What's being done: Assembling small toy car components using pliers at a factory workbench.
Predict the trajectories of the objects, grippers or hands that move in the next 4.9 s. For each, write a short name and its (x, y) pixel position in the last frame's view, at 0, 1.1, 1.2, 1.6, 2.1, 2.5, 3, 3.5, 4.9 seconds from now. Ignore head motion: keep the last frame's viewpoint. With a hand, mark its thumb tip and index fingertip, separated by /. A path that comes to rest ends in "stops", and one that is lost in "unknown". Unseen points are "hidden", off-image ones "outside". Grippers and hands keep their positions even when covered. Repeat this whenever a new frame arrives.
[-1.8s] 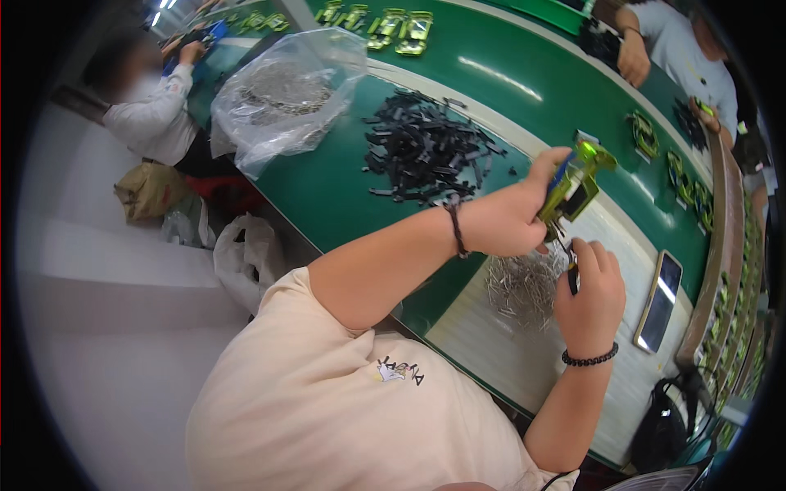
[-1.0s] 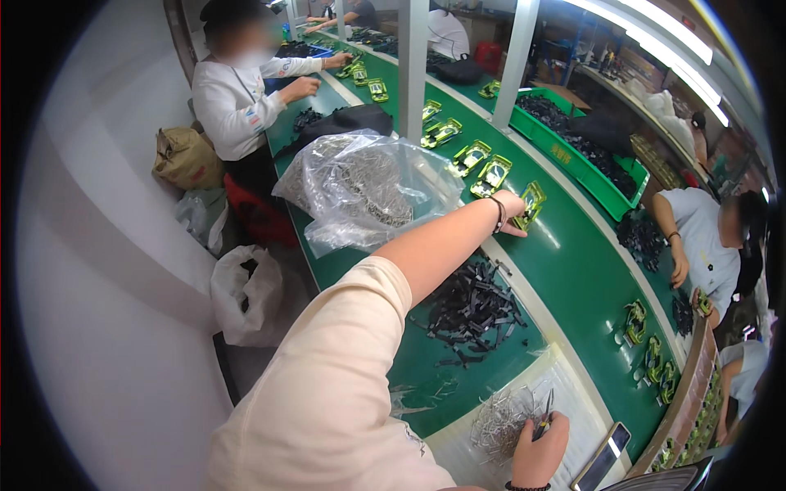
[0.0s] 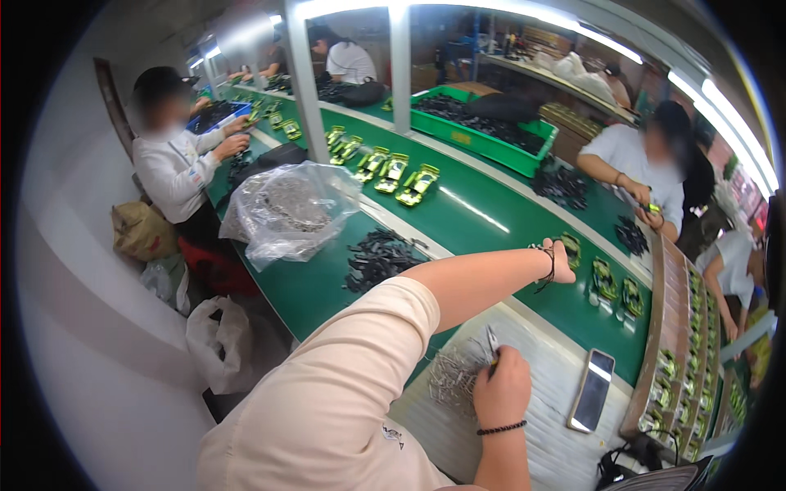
green toy car body: (569, 252) (537, 267) (537, 267) (539, 259) (500, 300) (527, 341) (525, 350) (503, 320) (494, 304)
black and yellow needle-nose pliers: (494, 350) (484, 337) (483, 338) (484, 336) (497, 338) (556, 337) (581, 349) (549, 351) (550, 353)
left hand: (571, 283)/(553, 255) (530, 280)/(502, 262) (538, 276)/(513, 251) (526, 275)/(517, 237) (478, 307)/(500, 274) (500, 354)/(531, 307) (503, 365)/(526, 310) (506, 298)/(508, 297) (495, 316)/(516, 292)
right hand: (492, 371)/(499, 355) (483, 365)/(488, 354) (483, 366)/(488, 355) (481, 367)/(488, 355) (491, 363)/(500, 353) (540, 341)/(547, 333) (553, 347)/(567, 345) (524, 356)/(538, 353) (523, 360)/(539, 354)

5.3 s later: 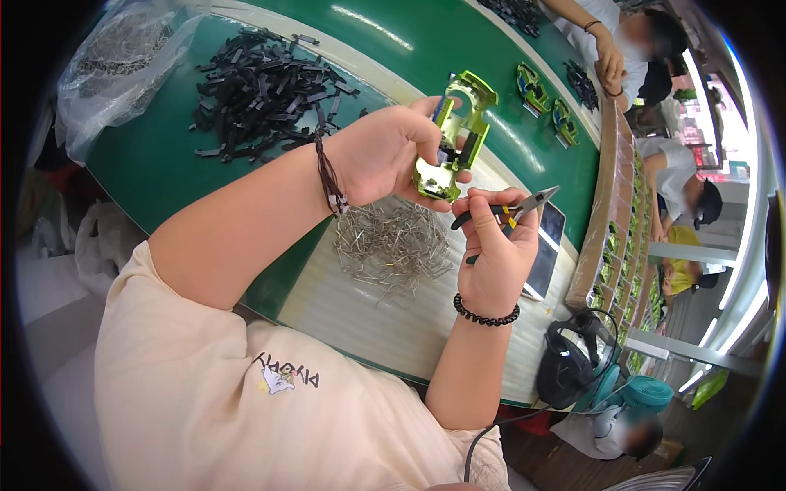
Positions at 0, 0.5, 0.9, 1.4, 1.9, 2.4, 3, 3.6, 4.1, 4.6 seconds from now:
green toy car body: (454, 136) (476, 152) (469, 151) (452, 156) (465, 156) (472, 142) (468, 142) (475, 141) (473, 146) (466, 141)
black and yellow needle-nose pliers: (516, 210) (506, 210) (502, 205) (494, 199) (505, 208) (511, 219) (497, 210) (492, 210) stops
thin bent metal wire: (469, 191) (468, 198) (456, 192) (445, 191) (457, 203) (450, 199) (441, 194) hidden hidden hidden
left hand: (441, 153)/(463, 109) (460, 211)/(487, 112) (458, 190)/(478, 107) (450, 195)/(465, 124) (421, 193)/(469, 133) (421, 188)/(487, 117) (429, 190)/(485, 122) (444, 200)/(489, 127) (443, 193)/(490, 130) (440, 188)/(484, 123)
right hand: (479, 200)/(500, 195) (480, 202)/(494, 199) (471, 202)/(486, 203) (450, 204)/(465, 199) (467, 202)/(484, 196) (466, 200)/(498, 204) (448, 203)/(484, 204) (441, 202)/(475, 204) stops

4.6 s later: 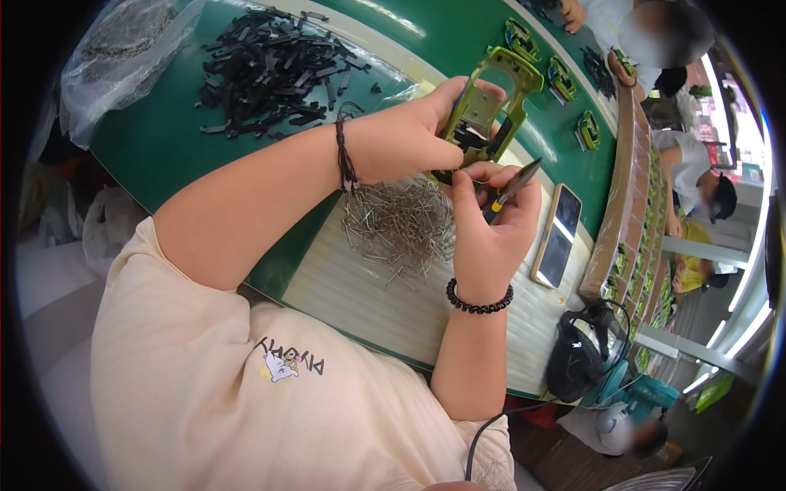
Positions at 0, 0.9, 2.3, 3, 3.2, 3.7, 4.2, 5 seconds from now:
green toy car body: (484, 118) (488, 119) (489, 120) (488, 109) (489, 114) (492, 116) (497, 109) (505, 122)
black and yellow needle-nose pliers: (507, 191) (524, 211) (518, 212) (519, 193) (511, 187) (508, 184) (518, 188) (465, 182)
left hand: (457, 166)/(503, 101) (437, 161)/(506, 94) (447, 163)/(506, 100) (466, 159)/(506, 91) (464, 157)/(502, 87) (457, 149)/(499, 84) (458, 148)/(503, 80) (443, 140)/(488, 81)
right hand: (455, 181)/(491, 183) (476, 184)/(507, 204) (477, 183)/(501, 205) (477, 173)/(510, 183) (469, 172)/(501, 181) (465, 169)/(490, 174) (473, 174)/(500, 173) (465, 201)/(473, 172)

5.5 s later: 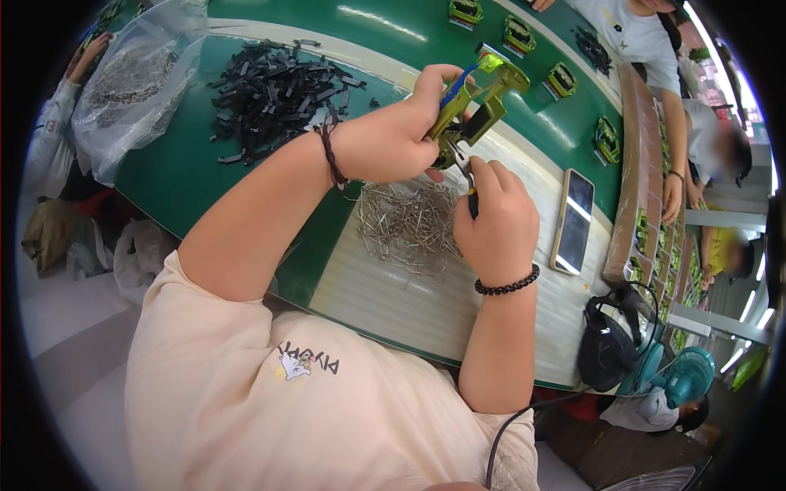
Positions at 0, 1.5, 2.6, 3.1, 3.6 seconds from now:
green toy car body: (474, 106) outside stops
green toy car body: (464, 11) (464, 11) (464, 11) outside (339, 74)
black and yellow needle-nose pliers: (465, 169) (516, 190) (510, 181) (509, 174) (464, 169)
left hand: (439, 143)/(466, 81) outside outside outside (312, 22)/(366, 29)
right hand: (468, 198)/(472, 169) (503, 200)/(514, 163) (498, 189)/(515, 161) (502, 190)/(516, 170) (453, 186)/(466, 169)

